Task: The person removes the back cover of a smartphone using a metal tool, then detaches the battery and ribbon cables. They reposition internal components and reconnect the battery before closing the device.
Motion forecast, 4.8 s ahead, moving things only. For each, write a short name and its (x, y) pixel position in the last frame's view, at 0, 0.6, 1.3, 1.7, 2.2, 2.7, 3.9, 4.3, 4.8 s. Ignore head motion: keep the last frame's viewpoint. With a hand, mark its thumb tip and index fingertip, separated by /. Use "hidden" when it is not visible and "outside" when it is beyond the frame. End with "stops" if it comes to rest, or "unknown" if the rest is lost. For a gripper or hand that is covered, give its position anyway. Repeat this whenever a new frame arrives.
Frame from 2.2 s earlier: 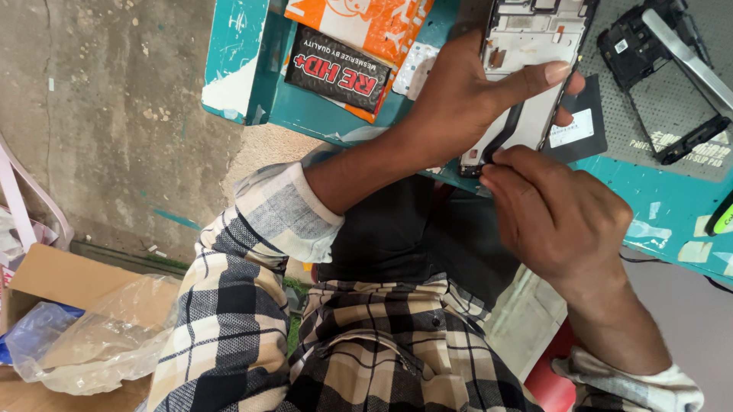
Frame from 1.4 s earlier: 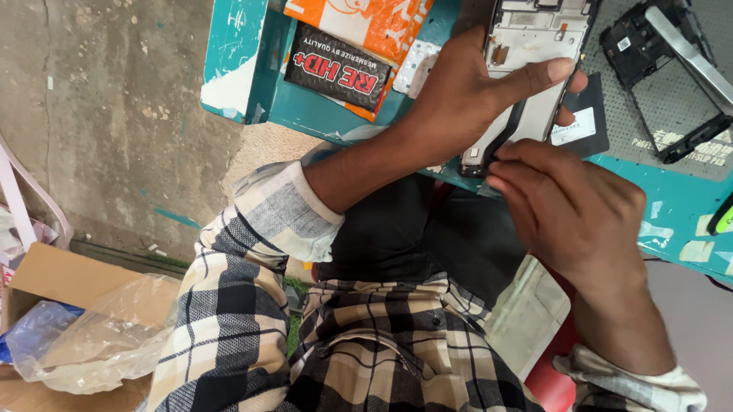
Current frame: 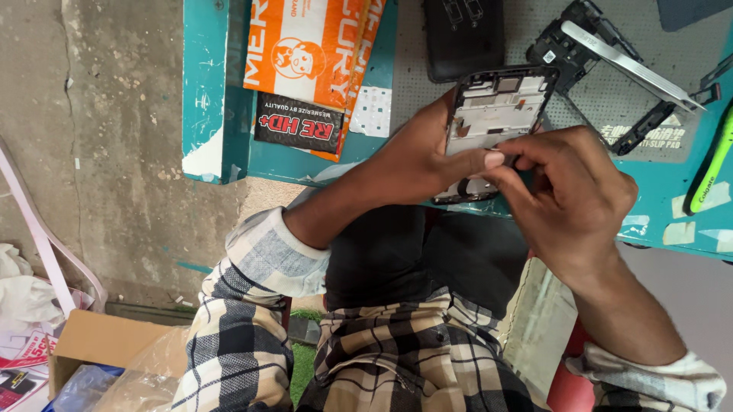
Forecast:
left hand: (497, 159)/(506, 101) (498, 168)/(511, 112) (508, 204)/(520, 107) (508, 210)/(517, 110) (506, 191)/(512, 108) (503, 185)/(512, 116) (505, 186)/(511, 115) (505, 191)/(511, 119) (503, 195)/(508, 115)
right hand: (485, 161)/(506, 142) (501, 154)/(509, 147) (542, 173)/(520, 170) (543, 165)/(529, 166) (504, 149)/(519, 143) (500, 149)/(518, 143) (501, 145)/(514, 144) (501, 149)/(515, 148) (504, 147)/(519, 148)

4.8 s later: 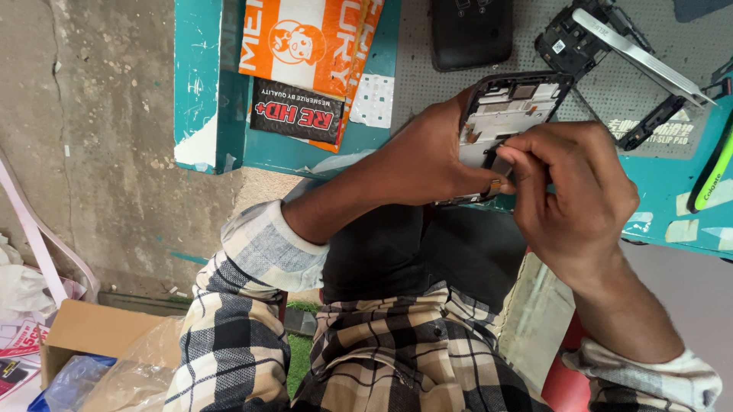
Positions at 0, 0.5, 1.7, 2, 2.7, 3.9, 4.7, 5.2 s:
opened smartphone chassis: (499, 137) (499, 138) (497, 137) (495, 136) (487, 131) (469, 92) (464, 87) (459, 79)
left hand: (503, 189)/(511, 108) (504, 192)/(513, 108) (502, 182)/(513, 106) (499, 184)/(513, 108) (502, 169)/(519, 120) (495, 112)/(504, 59) (490, 105)/(500, 48) (487, 96)/(492, 38)
right hand: (507, 140)/(522, 142) (508, 139)/(517, 140) (507, 139)/(531, 133) (503, 134)/(517, 130) (498, 162)/(510, 136) (472, 202)/(471, 173) (485, 173)/(461, 168) (473, 171)/(476, 164)

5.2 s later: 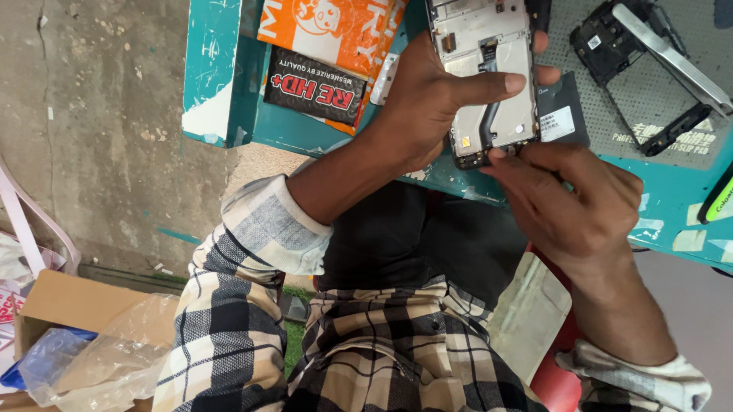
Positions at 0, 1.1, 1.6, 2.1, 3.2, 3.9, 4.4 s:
opened smartphone chassis: (486, 66) (486, 67) (546, 132) (631, 172) (626, 170) (597, 149) (606, 157)
left hand: (513, 86)/(524, 24) (511, 86)/(521, 24) (559, 173)/(562, 53) (604, 212)/(640, 103) (590, 198)/(619, 118) (583, 166)/(614, 95) (596, 176)/(628, 95)
right hand: (491, 163)/(499, 156) (492, 164)/(491, 160) (552, 142)/(581, 97) (624, 188)/(662, 141) (591, 190)/(649, 133) (586, 162)/(625, 101) (601, 165)/(636, 105)

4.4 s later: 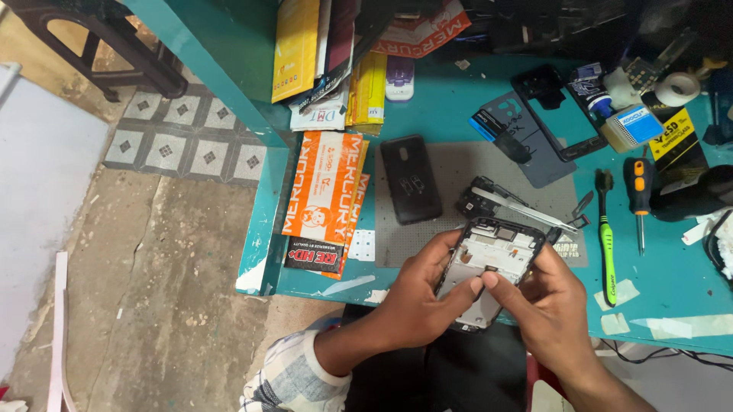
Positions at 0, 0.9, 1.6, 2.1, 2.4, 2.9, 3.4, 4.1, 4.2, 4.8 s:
opened smartphone chassis: (487, 272) (488, 268) (502, 272) (504, 270) (507, 271) (510, 270) (508, 269) (501, 262) stops
left hand: (479, 284)/(479, 236) (478, 281)/(474, 233) (484, 292)/(478, 243) (483, 296)/(477, 247) (481, 300)/(475, 250) (482, 299)/(477, 251) (479, 294)/(476, 250) (476, 284)/(478, 241) stops
right hand: (490, 279)/(495, 240) (495, 271)/(497, 241) (503, 280)/(509, 248) (497, 290)/(509, 247) (498, 291)/(512, 252) (501, 294)/(517, 255) (497, 294)/(514, 264) (495, 281)/(504, 248) stops

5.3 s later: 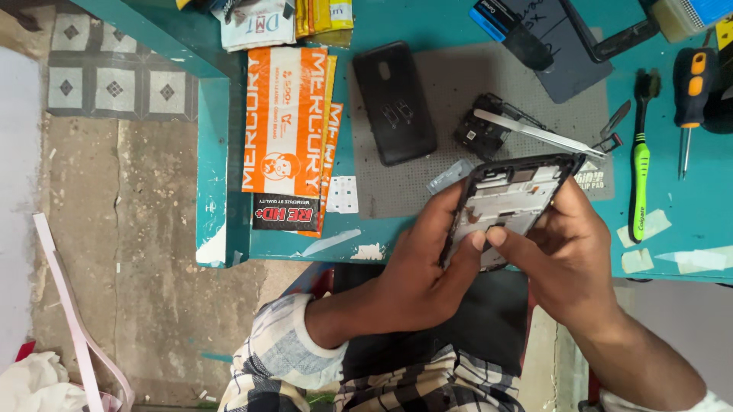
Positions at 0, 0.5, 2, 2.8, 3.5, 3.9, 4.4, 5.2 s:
opened smartphone chassis: (506, 213) (509, 216) (387, 189) (377, 180) (378, 179) (377, 180) (378, 180) (392, 181)
flat black battery with white label: (452, 177) (452, 177) (452, 177) (452, 177) (449, 196) (449, 197) (448, 194) (401, 199)
left hand: (479, 239)/(476, 179) (478, 248)/(481, 186) (380, 177)/(352, 135) (369, 171)/(337, 134) (371, 171)/(342, 141) (368, 172)/(339, 141) (372, 173)/(341, 140) (391, 172)/(360, 132)
right hand: (497, 235)/(510, 181) (513, 231)/(514, 190) (511, 202)/(517, 181) (452, 236)/(478, 186) (502, 234)/(487, 195) (501, 225)/(487, 206) (491, 212)/(489, 205) (484, 197)/(481, 188)

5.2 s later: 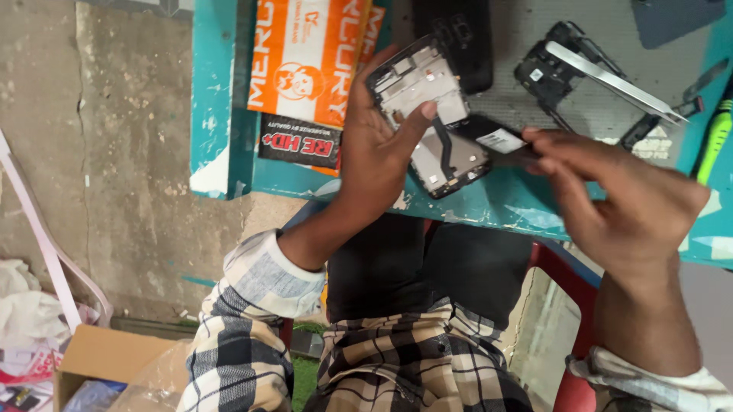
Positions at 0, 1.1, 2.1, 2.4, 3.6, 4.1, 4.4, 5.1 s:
opened smartphone chassis: (428, 118) (433, 111) (436, 107) (436, 106) (448, 115) (451, 124) (453, 127) (511, 120)
flat black battery with white label: (495, 140) (453, 136) (452, 133) (451, 129) (466, 143) (466, 143) (468, 144) (509, 144)
left hand: (430, 107)/(399, 51) (411, 100)/(404, 41) (438, 127)/(402, 49) (433, 126)/(394, 49) (448, 140)/(406, 57) (450, 139)/(421, 50) (451, 140)/(424, 51) (479, 176)/(478, 130)
right hand: (547, 151)/(549, 139) (487, 160)/(494, 145) (487, 167)/(482, 154) (502, 175)/(526, 113) (493, 163)/(490, 159) (472, 163)/(474, 163) (468, 168)/(468, 158) (504, 167)/(510, 153)

